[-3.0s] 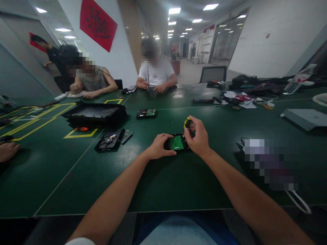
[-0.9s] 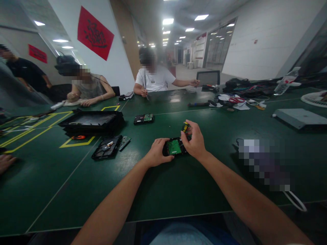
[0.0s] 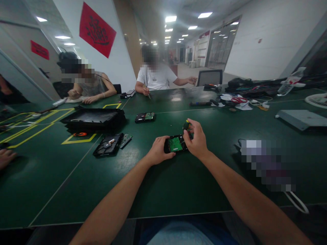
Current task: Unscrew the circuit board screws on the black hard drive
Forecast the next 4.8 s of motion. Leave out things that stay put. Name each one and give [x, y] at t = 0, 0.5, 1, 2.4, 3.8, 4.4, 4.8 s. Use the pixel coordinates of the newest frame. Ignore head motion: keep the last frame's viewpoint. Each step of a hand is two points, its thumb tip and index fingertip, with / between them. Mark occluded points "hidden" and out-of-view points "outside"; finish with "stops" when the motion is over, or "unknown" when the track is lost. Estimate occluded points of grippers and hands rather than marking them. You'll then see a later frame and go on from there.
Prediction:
left hand: [173, 154]/[171, 138] [173, 152]/[170, 136] [173, 152]/[170, 136] [167, 141]/[167, 143] [168, 143]/[167, 146] stops

